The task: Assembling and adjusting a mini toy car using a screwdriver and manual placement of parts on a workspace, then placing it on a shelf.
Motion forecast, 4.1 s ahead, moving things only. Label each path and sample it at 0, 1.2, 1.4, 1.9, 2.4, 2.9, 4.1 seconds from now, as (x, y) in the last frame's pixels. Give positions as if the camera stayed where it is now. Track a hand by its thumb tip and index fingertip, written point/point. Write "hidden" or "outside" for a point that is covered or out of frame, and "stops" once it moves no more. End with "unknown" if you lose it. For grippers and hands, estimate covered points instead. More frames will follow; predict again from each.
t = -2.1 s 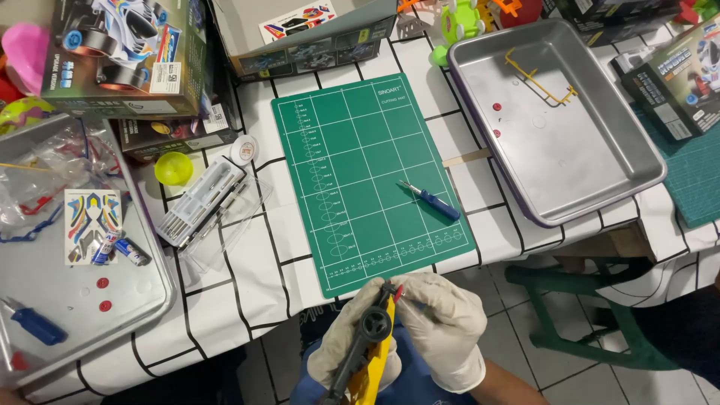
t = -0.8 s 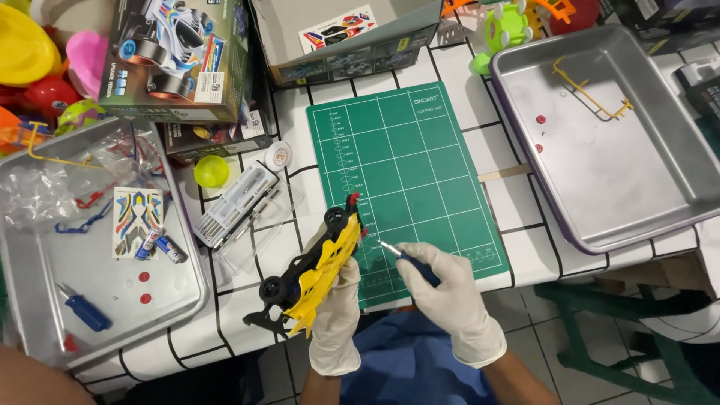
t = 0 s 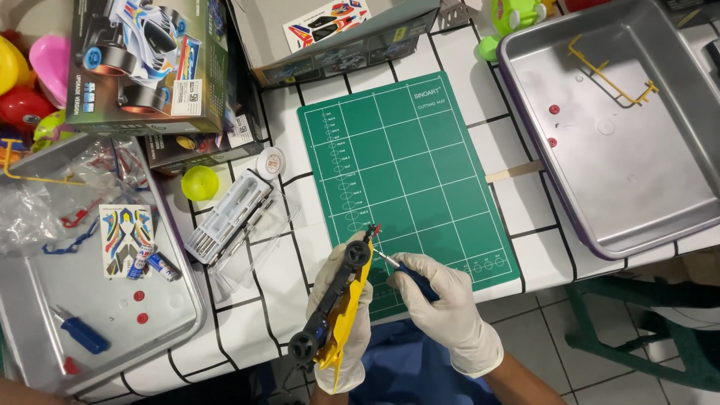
left hand: (365, 283)/(339, 255) (376, 281)/(357, 247) (372, 283)/(359, 258) (372, 288)/(350, 259) (370, 292)/(355, 261) (369, 277)/(364, 274) (367, 278)/(361, 265)
right hand: (399, 275)/(397, 261) (402, 274)/(404, 258) (412, 261)/(396, 268) (406, 276)/(414, 266) (411, 261)/(409, 286) (409, 266)/(411, 254) (408, 271)/(407, 255)

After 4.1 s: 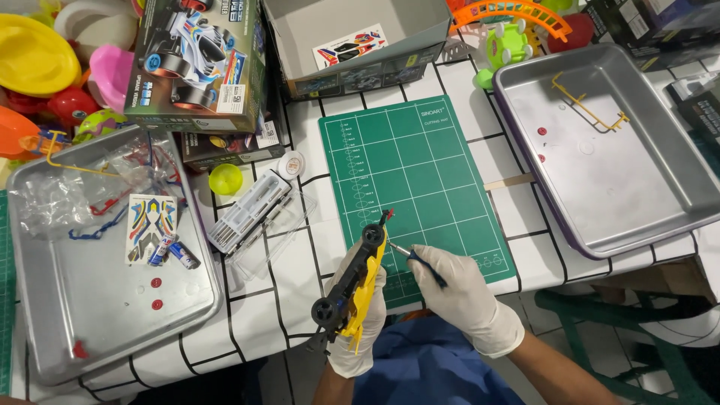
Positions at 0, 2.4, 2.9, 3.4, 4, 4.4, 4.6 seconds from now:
yellow and black toy car: (354, 287) (358, 281) (359, 278) (346, 255) (325, 215) (369, 217) (377, 219)
blue-handled screwdriver: (421, 263) (418, 258) (426, 262) (448, 254) (456, 228) stops
left hand: (375, 272)/(371, 259) (369, 276)/(361, 267) (348, 275)/(352, 280) (367, 248)/(366, 243) (339, 214)/(347, 246) (368, 225)/(348, 281) (373, 224)/(348, 276)
right hand: (414, 265)/(414, 250) (419, 252)/(411, 270) (415, 260)/(414, 263) (435, 245)/(450, 258) (555, 185)/(537, 166) (556, 162)/(544, 151) (561, 162)/(540, 157)

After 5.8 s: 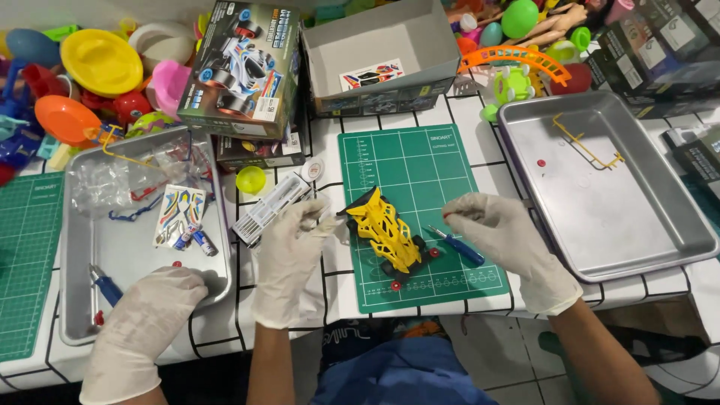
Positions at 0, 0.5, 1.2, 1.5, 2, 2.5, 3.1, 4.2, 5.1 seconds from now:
yellow and black toy car: (385, 234) (380, 229) (361, 210) (360, 240) (363, 265) (358, 282) (354, 292) (383, 356) (349, 348)
small red roller: (446, 214) (477, 284) (422, 263) (432, 273) (438, 279) (436, 283) (441, 288) (442, 308) (443, 311)
left hand: (336, 226)/(322, 205) (382, 229)/(362, 178) (373, 230)/(372, 218) (383, 266)/(374, 245) (399, 299)/(371, 264) (396, 312)/(365, 276) (399, 324)/(360, 281) (421, 361)/(411, 299) (374, 391)/(388, 343)
right hand: (448, 222)/(442, 213) (477, 286)/(475, 273) (424, 267)/(422, 260) (438, 274)/(433, 269) (444, 281)/(441, 275) (440, 284)/(436, 280) (442, 288)/(439, 283) (444, 306)/(443, 301) (443, 312)/(441, 306)

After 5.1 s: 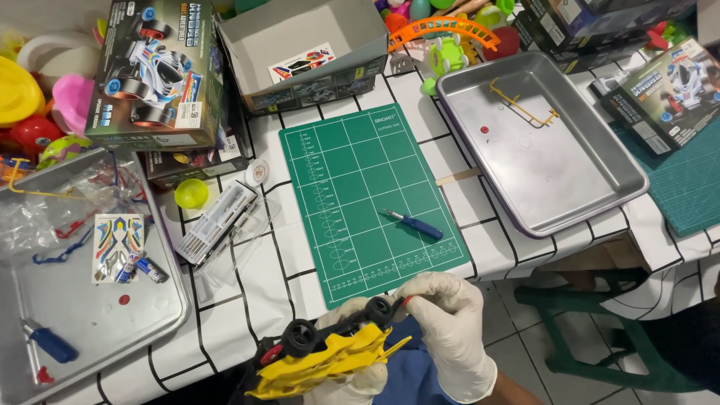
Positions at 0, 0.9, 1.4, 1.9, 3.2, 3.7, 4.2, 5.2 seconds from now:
yellow and black toy car: (322, 354) (311, 303) (309, 284) (315, 246) hidden (332, 240) (330, 234) (317, 305)
small red roller: (406, 300) (389, 279) (385, 264) (380, 249) hidden (388, 254) (388, 245) (385, 252)
left hand: (351, 393)/(360, 341) (351, 315)/(316, 288) (343, 295)/(319, 268) (336, 258)/(317, 243) unknown
right hand: (407, 301)/(403, 296) (385, 281)/(390, 267) (381, 278)/(392, 242) (512, 149)/(504, 142) (566, 168)/(556, 153) (561, 165)/(554, 162) (575, 162)/(571, 156) (394, 250)/(404, 246)

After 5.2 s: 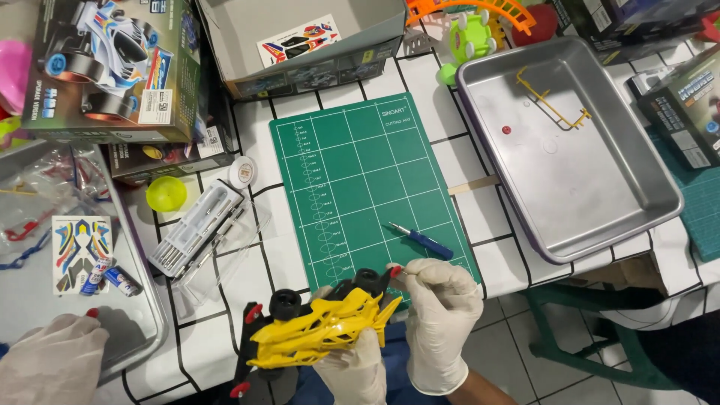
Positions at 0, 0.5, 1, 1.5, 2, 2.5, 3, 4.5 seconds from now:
yellow and black toy car: (317, 330) (335, 339) (358, 351) (384, 366) (392, 377) (393, 375) (295, 285) (311, 306)
blue-handled screwdriver: (424, 241) (424, 241) (424, 241) (424, 241) (424, 241) (424, 241) (421, 241) (388, 280)
small red roller: (395, 271) (397, 274) (401, 279) (401, 295) (401, 306) (405, 300) (363, 242) (354, 243)
right hand: (409, 278)/(421, 278) (407, 282)/(419, 284) (406, 288)/(418, 292) (404, 304)/(412, 302) (406, 315)/(415, 310) (404, 306)/(413, 301) (417, 249)/(423, 231) (382, 279)/(382, 261)

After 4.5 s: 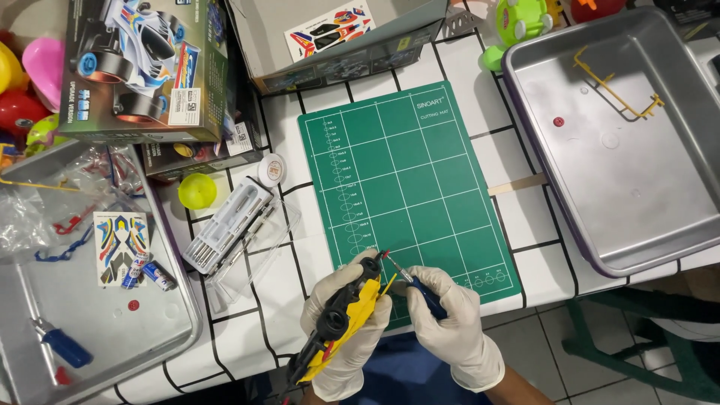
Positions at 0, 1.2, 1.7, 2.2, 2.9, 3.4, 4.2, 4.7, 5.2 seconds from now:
yellow and black toy car: (340, 321) (322, 300) (321, 303) (322, 298) (334, 318) (337, 302) (339, 299) (339, 303) (334, 307)
blue-handled screwdriver: (420, 289) (412, 290) (412, 292) (413, 290) (418, 287) (421, 279) (422, 275) (422, 274) (429, 272)
left hand: (388, 304)/(362, 268) (371, 278)/(355, 258) (312, 279)/(302, 290) (373, 281)/(352, 252) (379, 293)/(354, 263) (354, 284)/(355, 261) (381, 284)/(356, 239) stops
right hand: (413, 289)/(414, 271) (402, 288)/(414, 275) (401, 289)/(414, 276) (401, 288)/(417, 278) (403, 286)/(415, 269) (409, 276)/(415, 258) (413, 272)/(420, 256) (414, 276)/(418, 256) (415, 281)/(415, 261)

